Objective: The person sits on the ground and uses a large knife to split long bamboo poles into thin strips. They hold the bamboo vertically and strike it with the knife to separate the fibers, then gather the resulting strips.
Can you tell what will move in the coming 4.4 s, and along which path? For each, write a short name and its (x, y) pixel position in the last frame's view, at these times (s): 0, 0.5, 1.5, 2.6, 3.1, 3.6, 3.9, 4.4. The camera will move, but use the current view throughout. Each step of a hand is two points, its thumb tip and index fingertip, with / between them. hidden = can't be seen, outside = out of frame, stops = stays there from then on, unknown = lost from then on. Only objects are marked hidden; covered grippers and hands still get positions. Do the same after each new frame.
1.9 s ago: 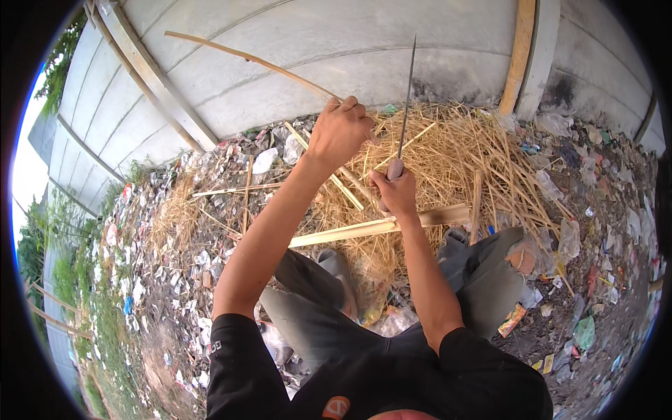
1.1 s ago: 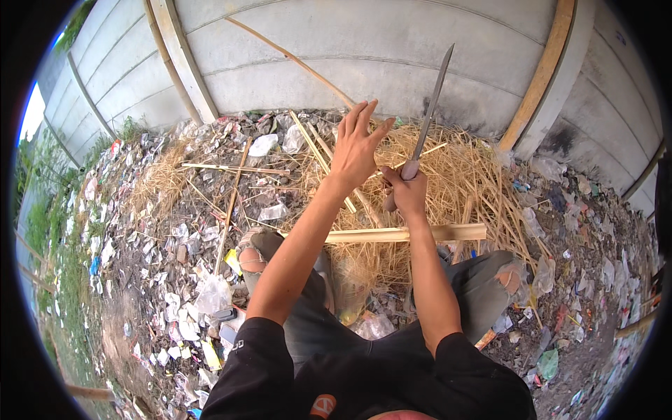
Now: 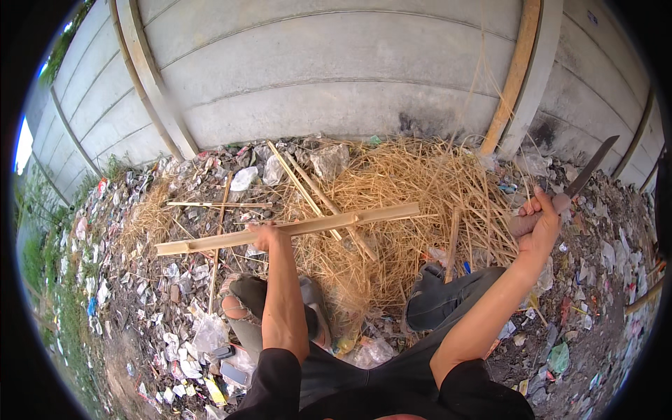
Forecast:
machete with wooden handle: (570, 191) (479, 167) (374, 120) (295, 56) (293, 56) (292, 56) (284, 53) (295, 55)
wide bamboo slat: (294, 229) (254, 127) (290, 134) (284, 127) (281, 127) (279, 130) (279, 128) (287, 135)
thin curved bamboo strip: (500, 97) (386, 106) hidden hidden hidden hidden hidden hidden
left hand: (246, 223)/(264, 232) (270, 146)/(267, 153) (300, 158)/(297, 151) (305, 164)/(302, 153) (304, 165)/(302, 150) (303, 164)/(300, 154) (301, 166)/(298, 155) (315, 183)/(301, 165)
right hand: (539, 185)/(542, 199) (453, 197)/(464, 207) (375, 199)/(370, 203) (310, 126)/(320, 76) (306, 126)/(320, 76) (301, 123)/(315, 75) (291, 119)/(308, 73) (307, 119)/(321, 75)

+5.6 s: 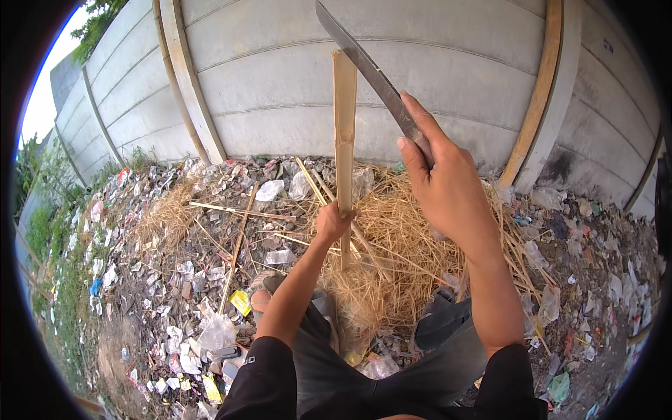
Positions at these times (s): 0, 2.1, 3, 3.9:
machete with wooden handle: (380, 84) (415, 113) (414, 116) (394, 128)
wide bamboo slat: (344, 155) (359, 168) (351, 164) (350, 164)
left hand: (358, 213)/(345, 206) (353, 260)/(336, 235) (357, 205)/(351, 202) (312, 185)/(301, 177)
right hand: (405, 146)/(412, 103) (444, 169)/(462, 190) (441, 170)/(466, 192) (426, 172)/(447, 204)

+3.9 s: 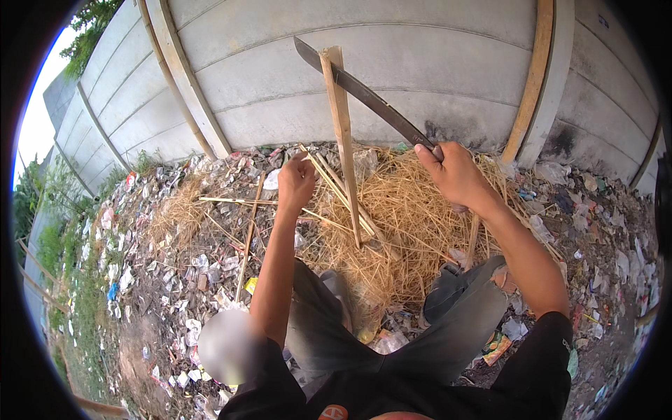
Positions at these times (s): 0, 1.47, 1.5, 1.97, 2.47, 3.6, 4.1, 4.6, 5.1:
machete with wooden handle: (383, 110) (381, 97) (378, 94) (474, 86) hidden hidden (485, 118) (396, 141) (422, 117)
wide bamboo slat: (344, 147) (340, 134) (340, 135) (376, 138) (367, 149) (429, 115) (431, 140) (370, 130) (385, 120)
left hand: (313, 169)/(302, 162) (290, 14)/(293, 32) (281, 17)/(284, 31) (363, 177)/(336, 155) (384, 86)/(382, 79) (444, 70)/(431, 64) (379, 166)/(363, 154) (295, 53)/(297, 50) (343, 49)/(354, 55)
right hand: (417, 149)/(439, 178) (412, 129)/(430, 148) (416, 131)/(433, 148) (486, 109)/(489, 132) (542, 46)/(543, 71) unknown

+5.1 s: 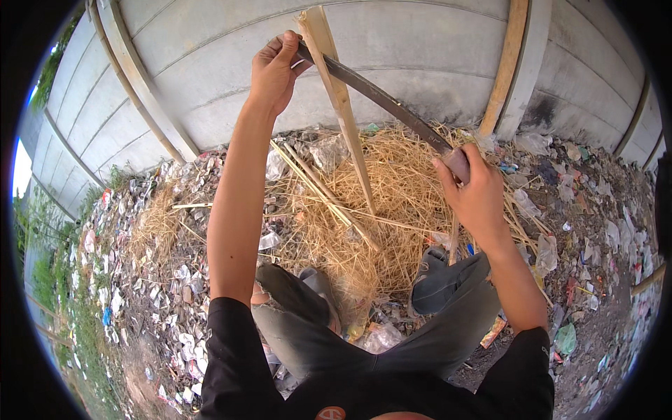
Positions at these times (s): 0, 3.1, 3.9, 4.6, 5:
machete with wooden handle: (386, 102) (477, 119) (437, 122) (395, 128) (394, 126)
wide bamboo slat: (342, 110) (423, 117) (392, 114) (360, 112) (361, 113)
left hand: (288, 33)/(302, 38) (363, 248)/(353, 223) (430, 2)/outside (340, 106)/(337, 92) (313, 25)/(334, 28)
right hand: (440, 166)/(458, 159) (481, 182)/(491, 165) unknown

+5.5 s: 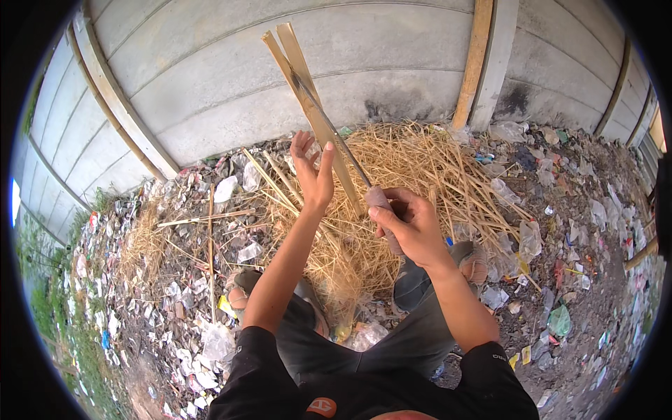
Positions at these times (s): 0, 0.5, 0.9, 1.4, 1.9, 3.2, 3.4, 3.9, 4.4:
machete with wooden handle: (346, 152) (361, 136) (383, 128) (400, 140) hidden (597, 178) (356, 103) (362, 73) (576, 176)
wide bamboo slat: (318, 121) (332, 113) (334, 112) (335, 122) (361, 47) (322, 78) (316, 83) (295, 52) hidden
left hand: (325, 143)/(309, 132) (338, 120)/(331, 114) (342, 125)/(334, 120) (351, 165)/(344, 158) (358, 78)/(346, 75) (255, 220)/(254, 206) (255, 228)/(252, 214) (248, 236)/(242, 225) (263, 238)/(256, 224)
right hand: (375, 210)/(374, 200) (394, 222)/(404, 192) (436, 215)/(446, 203) (466, 216)/(476, 199) unknown

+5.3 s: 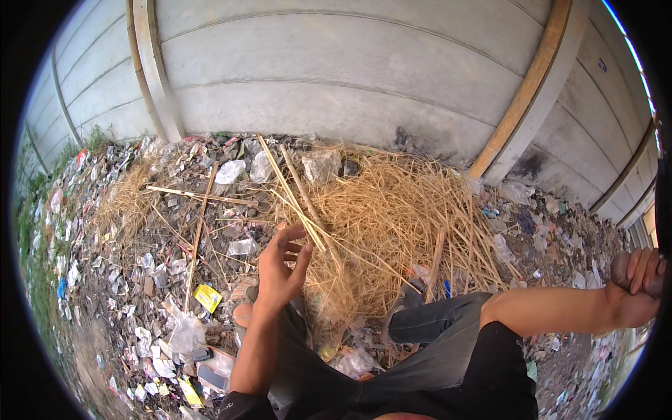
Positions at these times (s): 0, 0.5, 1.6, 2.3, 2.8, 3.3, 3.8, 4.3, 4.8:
machete with wooden handle: (628, 268) (545, 59) (360, 220) (269, 220) (300, 125) (255, 95) (277, 93) (270, 100) (278, 92)
wide bamboo slat: hidden (490, 39) (339, 171) (316, 164) (379, 149) (341, 142) (362, 141) (355, 146) (362, 147)
thick wooden stick: (436, 265) (436, 265) (436, 265) (436, 265) (436, 265) (436, 265) (431, 267) (422, 297) (518, 274)
left hand: (312, 247)/(302, 228) (311, 242)/(301, 225) (352, 251)/(347, 229) (292, 245)/(283, 209) (275, 184)/(286, 146) (250, 129)/(245, 109) (281, 120)/(262, 114) (262, 133)/(257, 119) (275, 117)/(262, 112)

